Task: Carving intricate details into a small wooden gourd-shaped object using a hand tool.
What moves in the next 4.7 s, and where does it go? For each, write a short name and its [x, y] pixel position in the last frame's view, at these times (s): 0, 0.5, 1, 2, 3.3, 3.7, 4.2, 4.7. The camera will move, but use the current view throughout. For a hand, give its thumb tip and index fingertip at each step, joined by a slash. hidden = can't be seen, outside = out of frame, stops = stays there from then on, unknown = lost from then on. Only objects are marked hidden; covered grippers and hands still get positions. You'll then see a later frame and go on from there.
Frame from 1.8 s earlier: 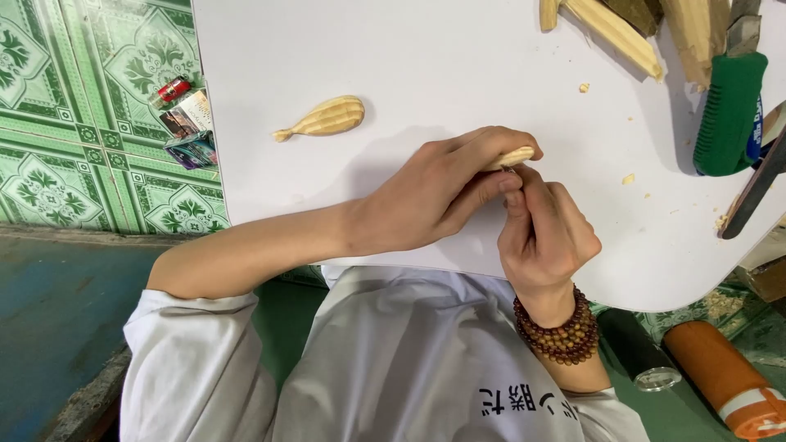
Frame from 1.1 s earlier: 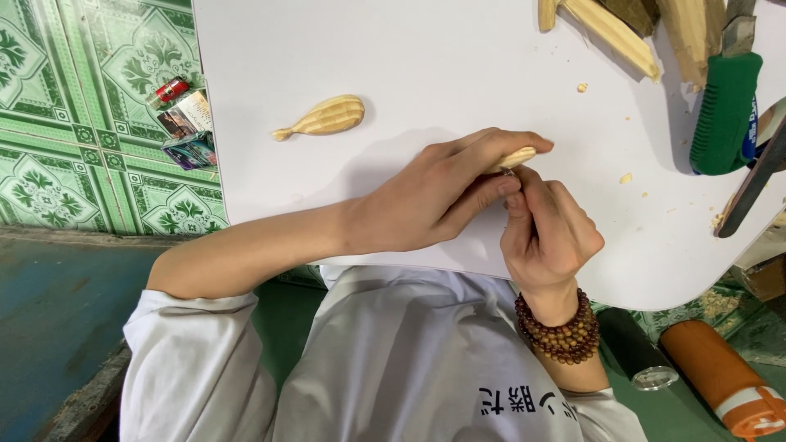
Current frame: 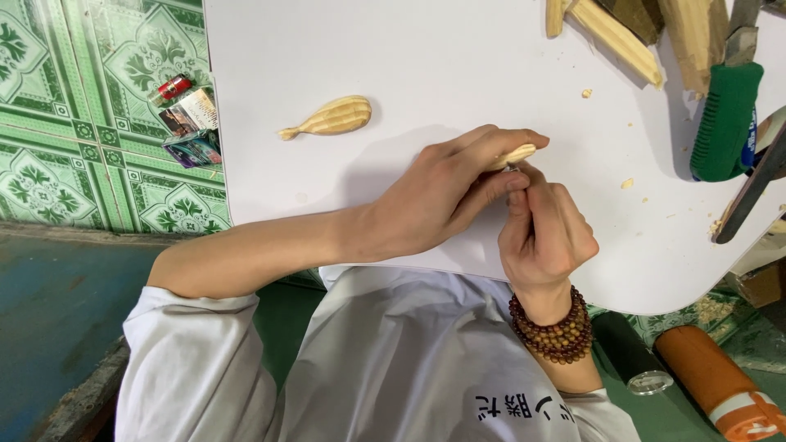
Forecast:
black-handled precision craft knife: [512, 168] [560, 182] [582, 168] [550, 206] [520, 181] [522, 178] [519, 176] [526, 174]
left hand: [514, 175]/[538, 144] [509, 166]/[541, 130] [507, 167]/[547, 130] [502, 166]/[540, 165] [513, 186]/[536, 168] [512, 179]/[522, 171] [511, 179]/[539, 155] [512, 171]/[528, 163]
right hand: [528, 192]/[524, 192] [557, 183]/[557, 160] [580, 177]/[566, 154] [537, 191]/[539, 180] [528, 196]/[529, 174] [526, 189]/[529, 172] stops

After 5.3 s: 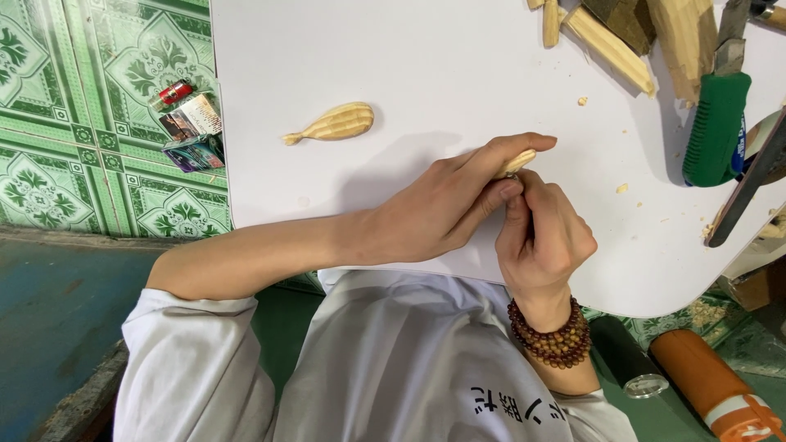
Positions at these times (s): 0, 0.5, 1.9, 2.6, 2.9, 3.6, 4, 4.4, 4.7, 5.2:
small elongated wooden carving piece: [517, 162] [510, 167] [510, 159] [576, 151] [580, 128] [538, 87] [530, 93] [545, 84] [539, 81] [535, 81]
black-handled precision craft knife: [515, 178] [520, 176] [529, 213] [694, 117] [638, 89] [634, 148] [687, 104] [670, 127] [687, 109] [659, 127]
left hand: [512, 184]/[547, 146] [511, 183]/[527, 168] [513, 172]/[525, 160] [570, 177]/[613, 119] [585, 151]/[597, 102] [532, 91]/[549, 73] [525, 91]/[523, 83] [552, 116]/[543, 119] [525, 66]/[527, 67] [539, 73]/[517, 69]
right hand: [526, 188]/[522, 182] [526, 190]/[528, 172] [526, 182]/[523, 167] [681, 128]/[664, 94] [634, 104]/[635, 78] [596, 111]/[605, 84] [615, 96]/[580, 96] [589, 126]/[578, 117] [626, 84]/[600, 83] [582, 93]/[572, 86]

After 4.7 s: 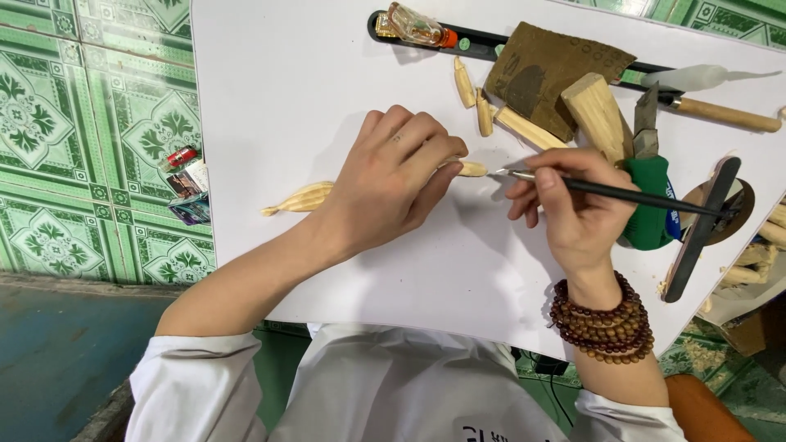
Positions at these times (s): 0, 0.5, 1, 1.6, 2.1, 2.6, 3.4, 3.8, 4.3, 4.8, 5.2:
black-handled precision craft knife: [598, 189] [572, 207] [568, 208] [566, 207] [567, 210] [564, 211] [564, 209] [565, 210] [571, 204] [568, 206] [566, 208]
left hand: [453, 156]/[456, 157] [467, 161]/[450, 156] [466, 165]/[454, 161] [466, 167]/[455, 163] [467, 168]/[458, 161] [462, 174]/[462, 159] stops
right hand: [544, 168]/[529, 163] [506, 176]/[500, 168] [497, 171]/[506, 181] [497, 174]/[506, 185] [497, 176]/[507, 186] [495, 168]/[503, 192] [494, 168]/[504, 193] [495, 169]/[506, 195] [497, 172]/[506, 178] [504, 168]/[496, 167] [495, 176]/[496, 170]

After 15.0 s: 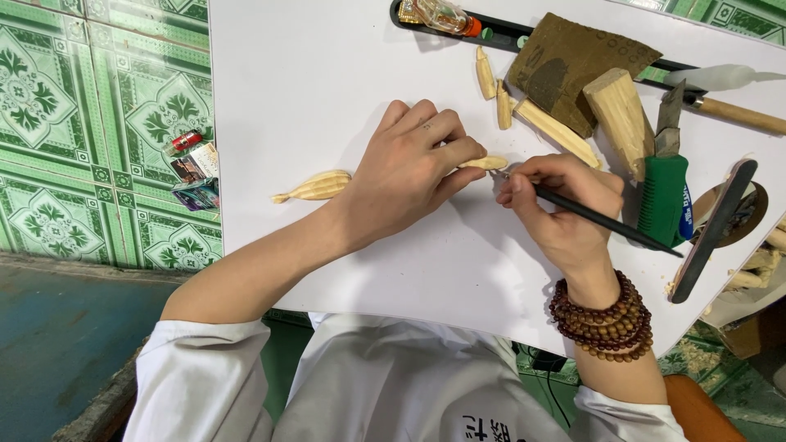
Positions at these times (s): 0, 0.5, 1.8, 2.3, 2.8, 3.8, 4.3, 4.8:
small elongated wooden carving piece: [481, 162] [474, 151] [490, 150] [491, 148] [491, 152] stops
black-handled precision craft knife: [587, 212] [601, 216] [547, 225] stops
left hand: [485, 168]/[475, 158] [482, 162]/[476, 149] [489, 169]/[507, 129] [493, 170]/[509, 126] [495, 174]/[505, 130] [492, 171]/[505, 133] [495, 176]/[499, 138] [491, 173]/[495, 138]
right hand: [512, 174]/[513, 175] [558, 181]/[543, 166] [519, 193]/[522, 176] [521, 192]/[524, 177] [521, 199]/[526, 179] [525, 193]/[525, 178] [519, 194]/[522, 179] [518, 196]/[520, 177]

